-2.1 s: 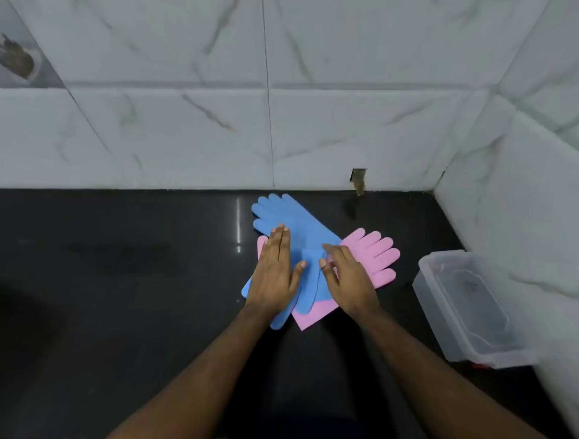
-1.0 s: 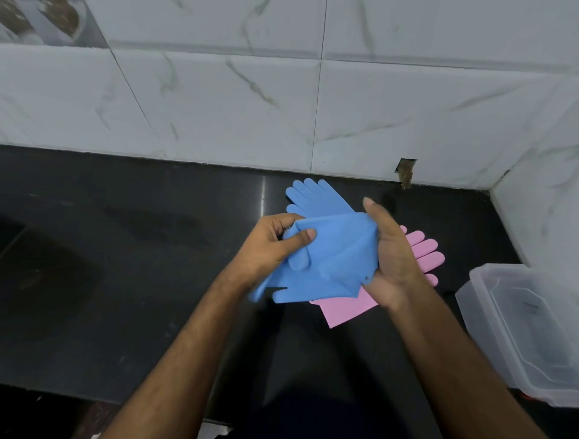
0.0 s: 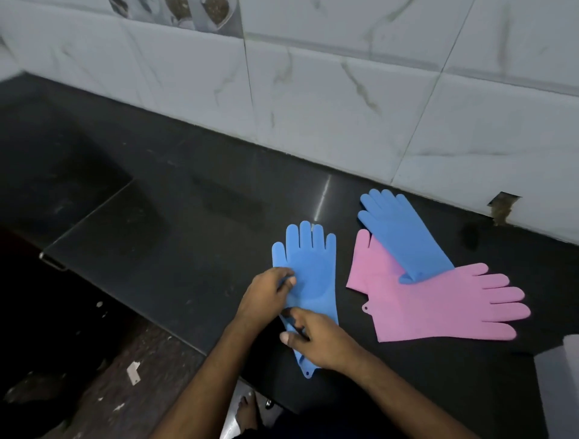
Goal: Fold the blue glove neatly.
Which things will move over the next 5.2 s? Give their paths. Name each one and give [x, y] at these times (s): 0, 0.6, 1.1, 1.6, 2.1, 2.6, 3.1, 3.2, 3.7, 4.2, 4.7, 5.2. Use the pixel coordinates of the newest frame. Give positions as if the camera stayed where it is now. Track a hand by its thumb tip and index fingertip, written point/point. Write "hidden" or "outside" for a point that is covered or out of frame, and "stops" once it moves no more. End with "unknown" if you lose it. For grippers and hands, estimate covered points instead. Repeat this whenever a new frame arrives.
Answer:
blue silicone glove: [309, 285] [321, 282] [321, 282] [321, 282] [321, 282] [321, 282] [310, 296] stops
blue silicone glove: [405, 237] [405, 237] [405, 237] [413, 226] [384, 294] [332, 296] [309, 298] stops
left hand: [292, 278]/[293, 271] [361, 287]/[360, 272] [390, 290]/[390, 283] [380, 254]/[386, 263] [364, 237]/[389, 257] [324, 281]/[323, 261] [293, 256]/[303, 260] [290, 268]/[295, 266] [288, 267]/[287, 259] [287, 266]/[285, 254] [291, 265]/[276, 249] [289, 310]/[283, 285]
right hand: [283, 332]/[281, 316] [380, 311]/[399, 279] [411, 307]/[421, 286] [403, 252]/[408, 243] [382, 273]/[374, 266] [352, 271]/[352, 274] [320, 267]/[323, 254] [322, 275]/[325, 265] [325, 269]/[332, 262] [327, 280]/[334, 261] [326, 279]/[339, 265] [339, 318]/[329, 310]

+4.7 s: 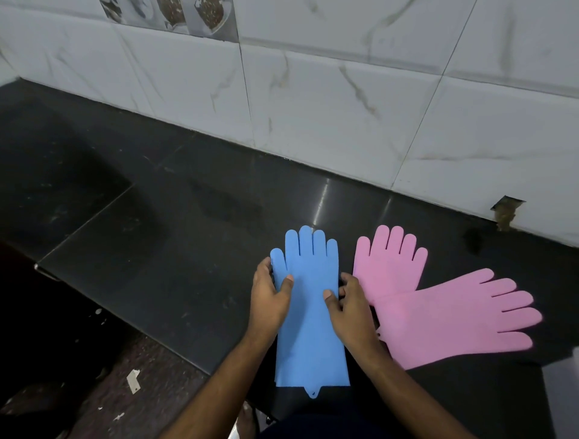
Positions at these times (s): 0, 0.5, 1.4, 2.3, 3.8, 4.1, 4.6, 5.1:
blue silicone glove: [308, 312] [310, 313] [312, 315] [323, 322] [334, 324] [322, 335] [321, 340] [308, 340]
blue silicone glove: [308, 312] [311, 312] [311, 313] [322, 318] [331, 317] [322, 332] [321, 339] [308, 339]
left hand: [291, 275]/[275, 258] [289, 322]/[282, 296] [289, 346]/[296, 329] [296, 376]/[301, 341] [304, 323]/[300, 347] [286, 319]/[282, 344] stops
right hand: [327, 289]/[340, 274] [340, 330]/[330, 322] [348, 342]/[332, 323] [350, 335]/[341, 331] [364, 307]/[363, 322] [354, 315]/[357, 335] [352, 322]/[364, 344] [308, 349]/[309, 307]

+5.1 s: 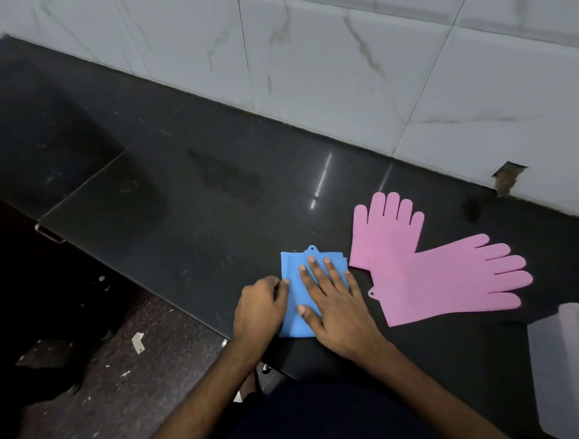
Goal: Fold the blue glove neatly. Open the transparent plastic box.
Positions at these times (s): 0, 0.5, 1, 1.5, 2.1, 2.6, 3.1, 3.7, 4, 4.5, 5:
blue silicone glove: [303, 294] [304, 293] [312, 294] [281, 275] [283, 270] stops
blue silicone glove: [303, 294] [304, 293] [312, 294] [281, 275] [283, 270] stops
transparent plastic box: [555, 369] [555, 369] [555, 369] [555, 369] [555, 369] [555, 369] [566, 375] [458, 295] [372, 293] [375, 329] [390, 360]
transparent plastic lid: [572, 344] [572, 344] [572, 344] [572, 344] [572, 344] [572, 344] outside [489, 297] [384, 292] [383, 329] [399, 359]
left hand: [284, 279]/[277, 299] [301, 281]/[282, 287] [297, 270]/[293, 275] [271, 247]/[258, 228] [426, 291]/[418, 257] outside outside [453, 276]/[438, 259] [342, 265]/[331, 283] [344, 288]/[324, 311] [366, 303]/[336, 322]
right hand: [302, 303]/[305, 266] [309, 296]/[307, 267] [331, 272]/[336, 267] [304, 259]/[319, 248] [436, 309]/[470, 289] outside outside [572, 329]/outside [445, 296]/[454, 298] [455, 329]/[461, 353] [482, 360]/[485, 381]

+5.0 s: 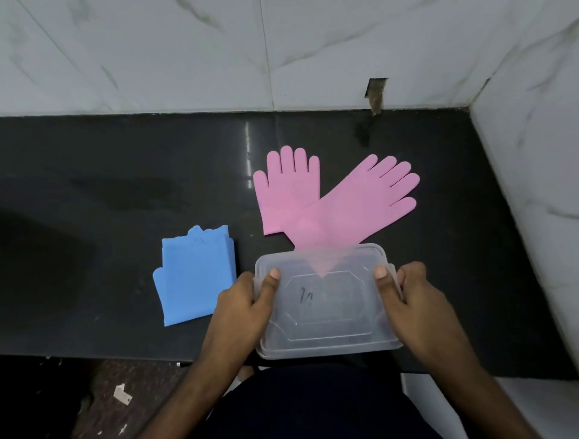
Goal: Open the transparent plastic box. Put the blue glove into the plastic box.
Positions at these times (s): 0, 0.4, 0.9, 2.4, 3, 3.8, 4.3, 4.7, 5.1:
blue silicone glove: [194, 274] [194, 274] [194, 274] [194, 274] [194, 274] [194, 274] [190, 274] [203, 283] [175, 271]
blue silicone glove: [194, 274] [194, 274] [194, 274] [194, 274] [194, 274] [194, 274] [190, 274] [203, 283] [175, 271]
transparent plastic box: [326, 303] [338, 296] [316, 267] [328, 269] stops
transparent plastic lid: [326, 301] [339, 294] [309, 251] [473, 257] [465, 250] stops
left hand: [273, 268]/[261, 295] [290, 264]/[281, 286] [266, 230]/[250, 238] [479, 305]/[498, 275] [448, 256]/[445, 223] [202, 236]/[190, 213] [173, 263]/[157, 249] [190, 248]/[177, 245] [151, 219]/[169, 223]
right hand: [380, 273]/[393, 286] [389, 258]/[406, 274] [358, 242]/[372, 246] [510, 319]/[501, 307] [470, 267]/[465, 246] [215, 265]/[217, 224] [186, 270]/[215, 226] [199, 253]/[240, 227] [163, 243]/[175, 222]

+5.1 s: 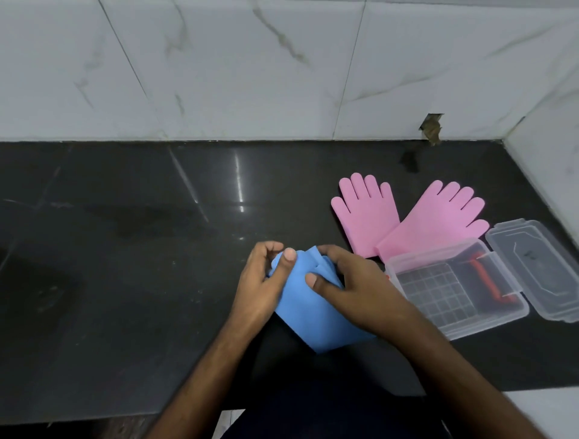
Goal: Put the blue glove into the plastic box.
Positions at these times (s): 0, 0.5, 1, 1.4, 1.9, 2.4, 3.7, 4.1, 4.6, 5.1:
blue silicone glove: [314, 303] [365, 313] [450, 273] [453, 276] [452, 287] [452, 300] [440, 297] [435, 295] stops
blue silicone glove: [314, 303] [365, 313] [450, 273] [453, 276] [452, 287] [452, 300] [440, 297] [435, 295] stops
left hand: [293, 250]/[290, 253] [389, 280]/[382, 261] [455, 235]/[442, 244] [465, 238]/[439, 247] [438, 240]/[432, 260] [431, 256]/[427, 277] [432, 247]/[419, 256] [428, 245]/[420, 243] [430, 249]/[426, 241] [425, 249]/[429, 243]
right hand: [308, 274]/[309, 252] [389, 266]/[373, 213] [529, 239]/[486, 230] [498, 244]/[491, 230] [507, 246]/[501, 223] [483, 249]/[478, 256] [476, 312]/[446, 267] [464, 310]/[442, 256] [463, 319]/[434, 256] [466, 316]/[433, 260]

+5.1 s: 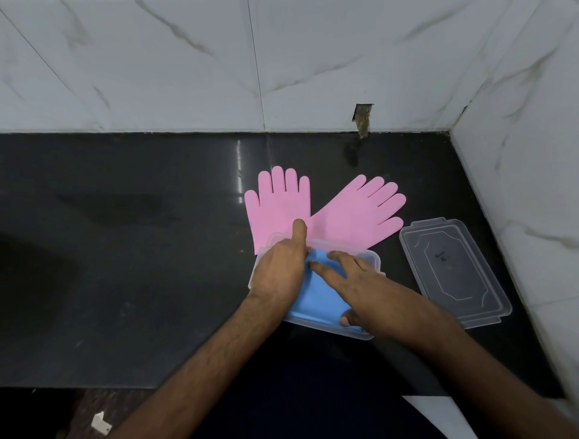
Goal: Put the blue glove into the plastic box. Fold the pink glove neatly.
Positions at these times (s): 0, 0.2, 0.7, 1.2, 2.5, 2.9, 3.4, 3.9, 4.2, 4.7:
blue silicone glove: [320, 294] [322, 294] [316, 295] [308, 294] [309, 296] [331, 296] [339, 302] [418, 326] [424, 317] [436, 316]
blue silicone glove: [320, 294] [322, 294] [316, 295] [308, 294] [309, 296] [331, 296] [339, 302] [418, 326] [424, 317] [436, 316]
transparent plastic box: [317, 288] [317, 289] [317, 286] [320, 284] [320, 286] [317, 290] [333, 305] [416, 321] [423, 311] [440, 314]
left hand: [306, 246]/[305, 240] [304, 242]/[302, 231] [300, 250]/[296, 212] [302, 257]/[303, 252] [288, 274]/[301, 253] [333, 308]/[323, 285] [343, 342]/[349, 342] [385, 340]/[399, 346] [387, 331]/[402, 315] [333, 279]/[334, 256]
right hand: [339, 316]/[310, 257] [348, 317]/[312, 255] [348, 315]/[310, 260] [334, 314]/[296, 266] [310, 316]/[316, 258] [340, 280]/[339, 254] [381, 294]/[373, 270] [470, 352]/[471, 326] [468, 334]/[477, 313] [354, 272]/[359, 256]

